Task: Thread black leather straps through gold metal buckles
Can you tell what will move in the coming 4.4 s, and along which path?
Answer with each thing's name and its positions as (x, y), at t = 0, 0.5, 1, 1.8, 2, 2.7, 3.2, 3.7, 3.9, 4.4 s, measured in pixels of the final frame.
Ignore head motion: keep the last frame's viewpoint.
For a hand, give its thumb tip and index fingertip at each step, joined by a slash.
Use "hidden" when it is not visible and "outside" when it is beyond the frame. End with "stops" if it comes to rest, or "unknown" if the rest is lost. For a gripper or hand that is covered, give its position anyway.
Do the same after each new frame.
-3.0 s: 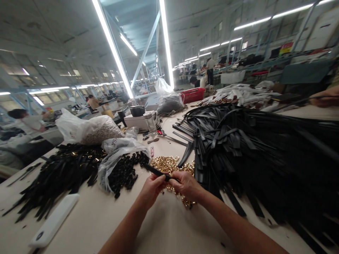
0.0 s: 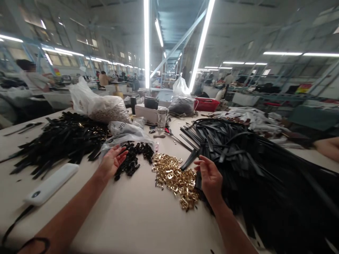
black leather strap: (190, 159) (190, 159) (187, 166) (190, 159) (183, 166) (174, 177) (175, 182) (175, 184) (177, 180) (178, 182)
left hand: (121, 150)/(120, 147) (162, 171)/(161, 163) (164, 173)/(164, 165) (162, 169)/(162, 162) (163, 168)/(163, 164) (166, 171)/(164, 163) (167, 173)/(167, 164) (173, 181)/(174, 183) (168, 176)/(168, 181) (170, 175)/(169, 184)
right hand: (203, 164)/(201, 158) (194, 168)/(189, 164) (190, 167)/(185, 166) (197, 158)/(195, 155) (194, 162)/(193, 161) (176, 179)/(176, 169) (173, 182)/(173, 180) (174, 183)/(175, 187) (180, 179)/(182, 183) (176, 183)/(175, 181)

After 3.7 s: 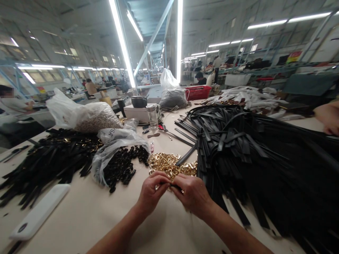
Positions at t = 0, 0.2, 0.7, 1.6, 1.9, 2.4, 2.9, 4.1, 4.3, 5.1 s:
black leather strap: (174, 186) (175, 180) (175, 183) (175, 181) (174, 181) (173, 183) (175, 181) (169, 181) (169, 185) (175, 191)
small black keeper loop: hidden hidden hidden hidden (147, 166) (148, 167) (154, 170) (163, 179) (168, 185) hidden
left hand: (170, 183)/(171, 185) (162, 179)/(164, 184) (165, 178)/(166, 187) (146, 167)/(150, 163) (146, 170)/(149, 167) (147, 172)/(149, 172) (156, 172)/(154, 169) (164, 179)/(164, 176) (168, 184)/(167, 182) (172, 187)/(167, 188)
right hand: (171, 185)/(174, 188) (177, 179)/(180, 183) (172, 186)/(172, 182) (182, 182)/(182, 188) (179, 181)/(180, 186) (176, 184)/(177, 187) (176, 182)/(177, 185) (174, 182)/(177, 188) (172, 185)/(175, 189) (170, 191)/(173, 192)

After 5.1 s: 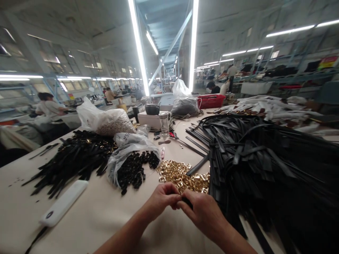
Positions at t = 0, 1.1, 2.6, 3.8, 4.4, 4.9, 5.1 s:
black leather strap: (186, 201) (207, 194) (200, 196) (198, 207) (201, 207) (204, 216) (200, 206)
gold metal buckle: hidden (170, 195) (176, 178) (176, 181) (180, 182) (183, 186) (181, 189)
left hand: (182, 196)/(177, 197) (169, 197)/(168, 194) (177, 184)/(175, 174) (178, 181)/(176, 180) (178, 182)/(179, 176) (183, 187)/(182, 183) (176, 183)/(176, 179)
right hand: (180, 200)/(183, 203) (200, 178)/(201, 186) (190, 181)/(189, 186) (187, 183)/(187, 195) (188, 182)/(184, 190) (184, 188)/(186, 200) (186, 194)/(187, 201)

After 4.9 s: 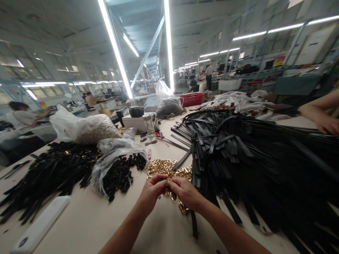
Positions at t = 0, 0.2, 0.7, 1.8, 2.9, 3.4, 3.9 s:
black leather strap: (185, 203) (182, 195) (168, 189) (170, 185) (162, 180) (169, 182) (164, 186)
gold metal buckle: (167, 181) (165, 184) (165, 188) (168, 185) hidden hidden hidden
left hand: (167, 181)/(166, 178) (160, 179)/(161, 175) (165, 184)/(163, 181) (167, 183)/(166, 184) (170, 184)/(167, 179) unknown
right hand: (167, 182)/(170, 192) (169, 187)/(170, 194) (168, 189)/(169, 197) (168, 188)/(171, 195) (171, 188)/(169, 188) (171, 188)/(169, 185) (170, 191)/(170, 190)

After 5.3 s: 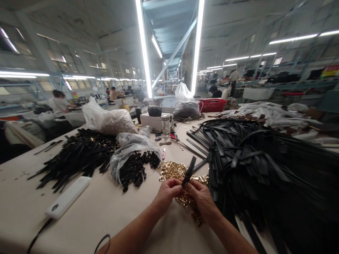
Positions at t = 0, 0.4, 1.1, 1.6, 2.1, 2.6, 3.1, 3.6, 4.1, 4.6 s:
black leather strap: (189, 174) (198, 165) (190, 166) (188, 169) (187, 169) (183, 172) (183, 174) (181, 173) (181, 175) (176, 175)
small black keeper loop: hidden hidden (144, 170) (168, 171) (181, 179) (181, 180) (182, 182) (185, 185) (184, 184) (181, 181)
left hand: (184, 187)/(182, 189) (160, 168)/(161, 167) (143, 174)/(147, 172) (172, 172)/(167, 175) (183, 180)/(181, 176) (180, 178)/(179, 176) (183, 182)/(181, 179) (186, 189)/(185, 184) (185, 184)/(181, 184) (181, 177)/(181, 177)
right hand: (185, 182)/(181, 179) (198, 175)/(195, 180) (192, 179)/(190, 183) (190, 180)/(188, 185) (190, 180)/(187, 184) (186, 183)/(185, 187) (187, 186)/(184, 187) (185, 192)/(181, 188) (186, 185)/(183, 190) (185, 186)/(183, 189)

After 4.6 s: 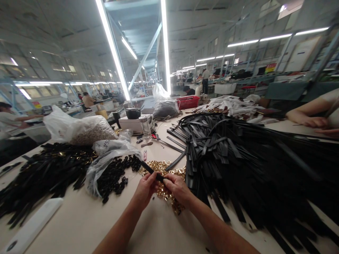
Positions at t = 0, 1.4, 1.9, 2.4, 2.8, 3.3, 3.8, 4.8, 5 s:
black leather strap: (176, 161) (176, 161) (176, 161) (176, 161) (176, 161) (176, 161) (172, 166) (171, 165) (169, 170)
left hand: (158, 173)/(160, 174) (161, 175)/(165, 175) (160, 174)/(162, 177) (61, 153)/(68, 152) (99, 177)/(97, 176) (133, 173)/(130, 165) (142, 174)/(142, 167) (148, 178)/(148, 168) (150, 178)/(151, 173)
right hand: (163, 181)/(162, 184) (165, 180)/(163, 179) (163, 179)/(161, 177) (164, 182)/(161, 175) (161, 187)/(160, 182) (161, 186)/(160, 183) (173, 165)/(169, 162) (174, 163)/(174, 163) (174, 165)/(175, 165)

